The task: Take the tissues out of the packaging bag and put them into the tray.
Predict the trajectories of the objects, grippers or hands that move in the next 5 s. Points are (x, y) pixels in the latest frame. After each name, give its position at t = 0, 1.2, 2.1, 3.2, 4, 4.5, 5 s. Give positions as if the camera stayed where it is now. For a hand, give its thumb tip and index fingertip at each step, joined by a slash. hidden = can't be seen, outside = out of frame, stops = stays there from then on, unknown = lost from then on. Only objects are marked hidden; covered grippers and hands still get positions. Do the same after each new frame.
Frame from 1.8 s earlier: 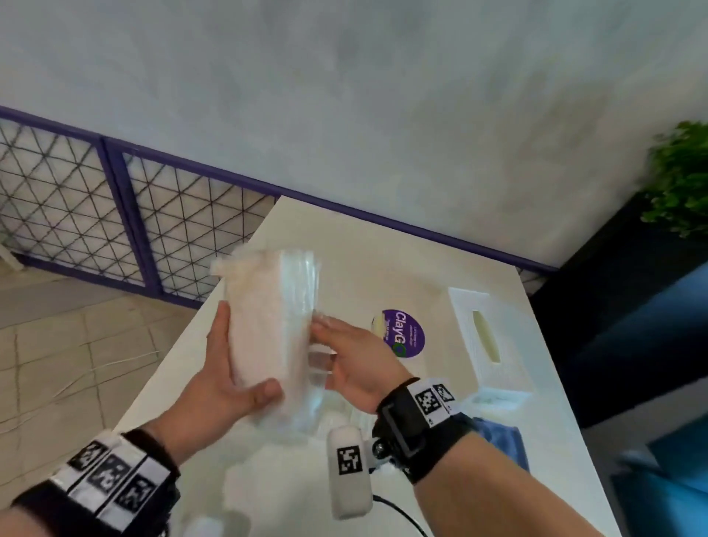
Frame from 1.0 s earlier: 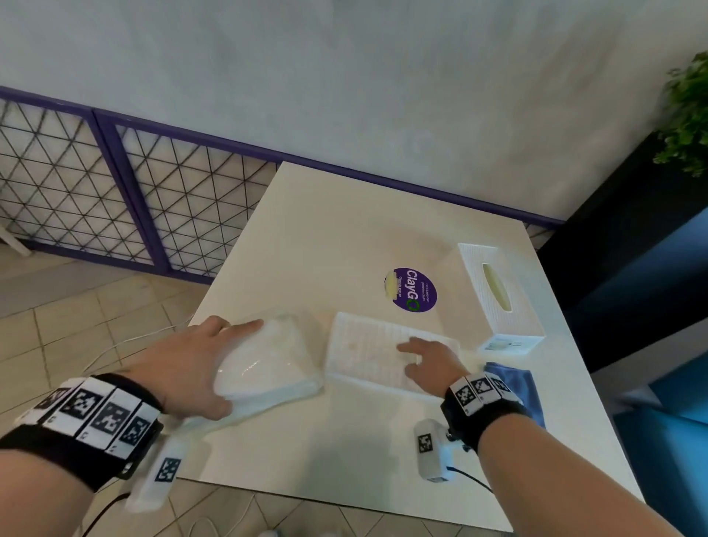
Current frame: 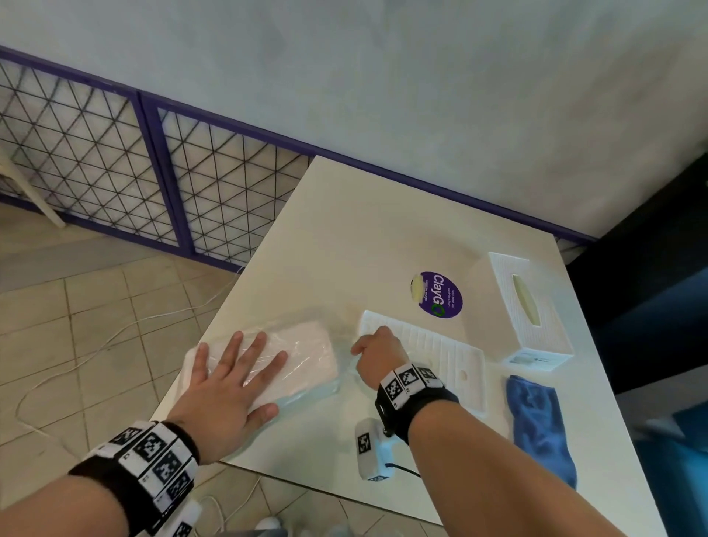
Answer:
left hand: (275, 405)/(277, 358) (273, 408)/(278, 359) (284, 399)/(281, 336) (304, 399)/(320, 348) (302, 402)/(314, 347) (299, 404)/(311, 351) (302, 425)/(307, 339)
right hand: (368, 352)/(352, 342) (323, 347)/(326, 321) (314, 374)/(334, 356) (319, 333)/(328, 341) (325, 346)/(331, 329) (329, 349)/(338, 355) (319, 353)/(335, 358)

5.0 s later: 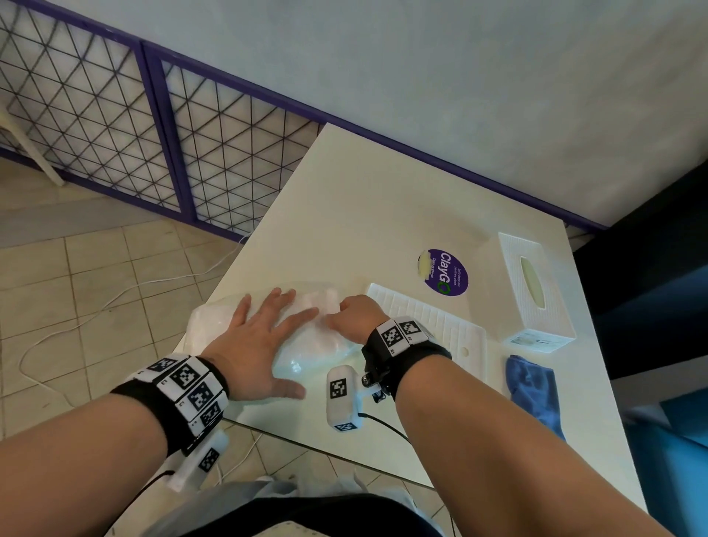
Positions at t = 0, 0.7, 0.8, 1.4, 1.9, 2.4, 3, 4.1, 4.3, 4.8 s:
clear plastic packaging bag: (271, 330) (297, 271) (304, 273) (288, 279) (288, 279) (288, 279) (288, 279) (276, 306) (274, 307) (280, 295)
stack of white tissues: (310, 321) (510, 236) (529, 256) (684, 387) (531, 429) (515, 350) (477, 341) (468, 338) stops
left hand: (308, 389)/(315, 306) (291, 302)/(282, 222) (299, 304)/(289, 230) (428, 318)/(416, 290) (401, 401)/(411, 371) (404, 310)/(388, 282) (375, 327)/(377, 297) (282, 356)/(260, 271) (282, 359)/(261, 275) (271, 349)/(253, 274)
right hand: (327, 321)/(342, 326) (516, 227)/(514, 222) (527, 244)/(526, 239) (523, 324)/(517, 310) (472, 425)/(485, 401) (475, 347)/(500, 327) (469, 355)/(489, 337) (325, 283)/(330, 300) (323, 290)/(331, 289) (332, 254)/(340, 252)

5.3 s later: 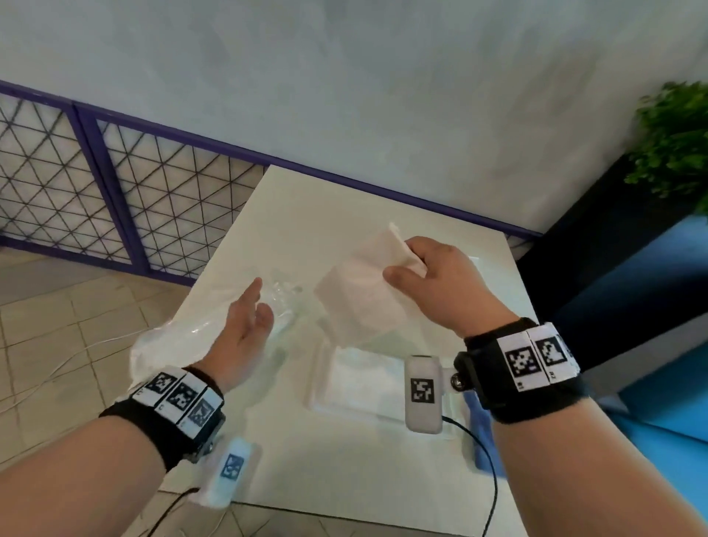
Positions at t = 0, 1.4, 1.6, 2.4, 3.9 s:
clear plastic packaging bag: (208, 332) (208, 332) (208, 332) (227, 328) (208, 363)
stack of white tissues: (365, 288) (391, 373) (388, 378) hidden (386, 370)
left hand: (274, 302)/(262, 282) (351, 363)/(337, 339) (349, 369)/(333, 343) (226, 373)/(200, 293) (195, 411)/(208, 349)
right hand: (387, 263)/(392, 264) (429, 377)/(450, 358) (427, 383)/(449, 364) (286, 286)/(277, 277) (227, 359)/(261, 343)

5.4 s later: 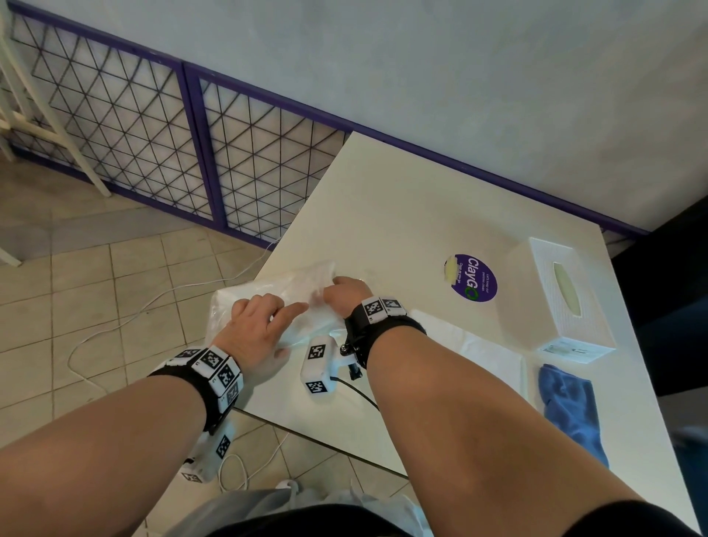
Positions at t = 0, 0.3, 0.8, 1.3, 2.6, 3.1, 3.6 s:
clear plastic packaging bag: (282, 307) (283, 307) (282, 307) (313, 282) stops
stack of white tissues: (288, 304) (289, 305) (297, 304) (381, 240) (456, 414) (457, 377) (452, 380)
left hand: (281, 354)/(299, 306) (280, 355)/(298, 307) (284, 355)/(297, 298) (312, 317)/(314, 261) (437, 418)/(424, 386) (425, 380)/(425, 355) (418, 380)/(423, 356)
right hand: (320, 294)/(328, 291) (301, 294)/(322, 297) (329, 298)/(344, 303) (406, 236)/(408, 217) (502, 441)/(502, 422) (500, 407)/(510, 381) (506, 412)/(507, 379)

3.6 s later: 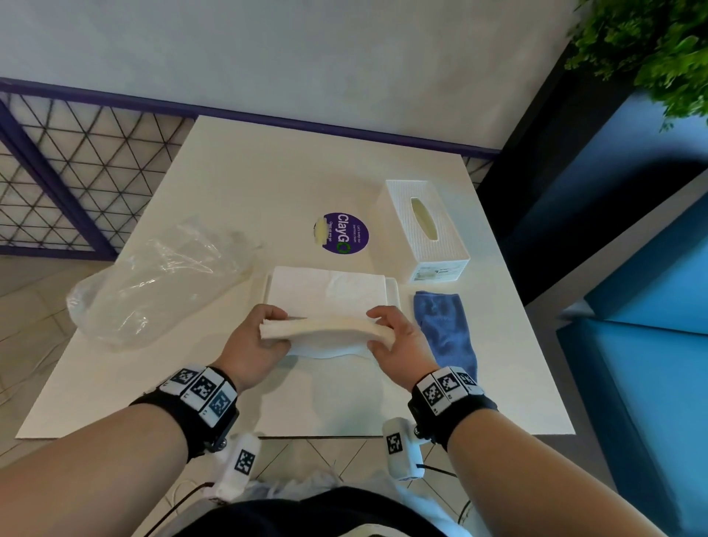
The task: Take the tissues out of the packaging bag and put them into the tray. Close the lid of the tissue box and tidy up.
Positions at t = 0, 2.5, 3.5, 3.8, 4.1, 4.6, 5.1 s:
white slotted tissue box lid: (423, 229) hidden (335, 286) (335, 282) (337, 280) (331, 278) (327, 270)
stack of white tissues: (327, 333) (330, 278) stops

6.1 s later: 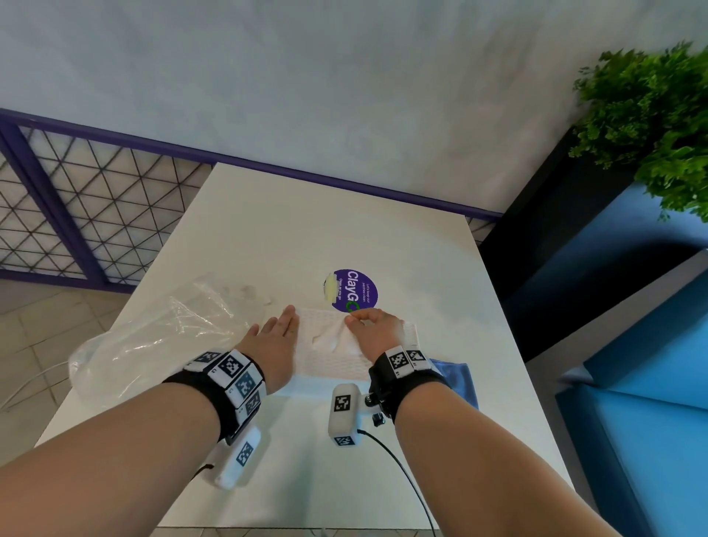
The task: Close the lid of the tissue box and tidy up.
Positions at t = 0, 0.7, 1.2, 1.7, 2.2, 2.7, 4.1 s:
clear plastic packaging bag: (164, 338) (164, 338) (164, 338) (175, 339) (213, 282) (322, 318) (389, 369)
white slotted tissue box lid: (345, 348) (355, 337) (356, 312) stops
stack of white tissues: (336, 337) (352, 322) (354, 294) stops
left hand: (272, 355)/(294, 312) (290, 383)/(302, 350) (283, 340)/(300, 301) (126, 321)/(122, 335) (188, 278)/(174, 286) (273, 300)/(275, 285) (350, 364)/(359, 349)
right hand: (342, 316)/(339, 322) (389, 368)/(390, 348) (389, 342)/(391, 324) (234, 372)/(249, 347) (235, 288)/(241, 287) (350, 304)/(345, 308) (422, 357)/(423, 343)

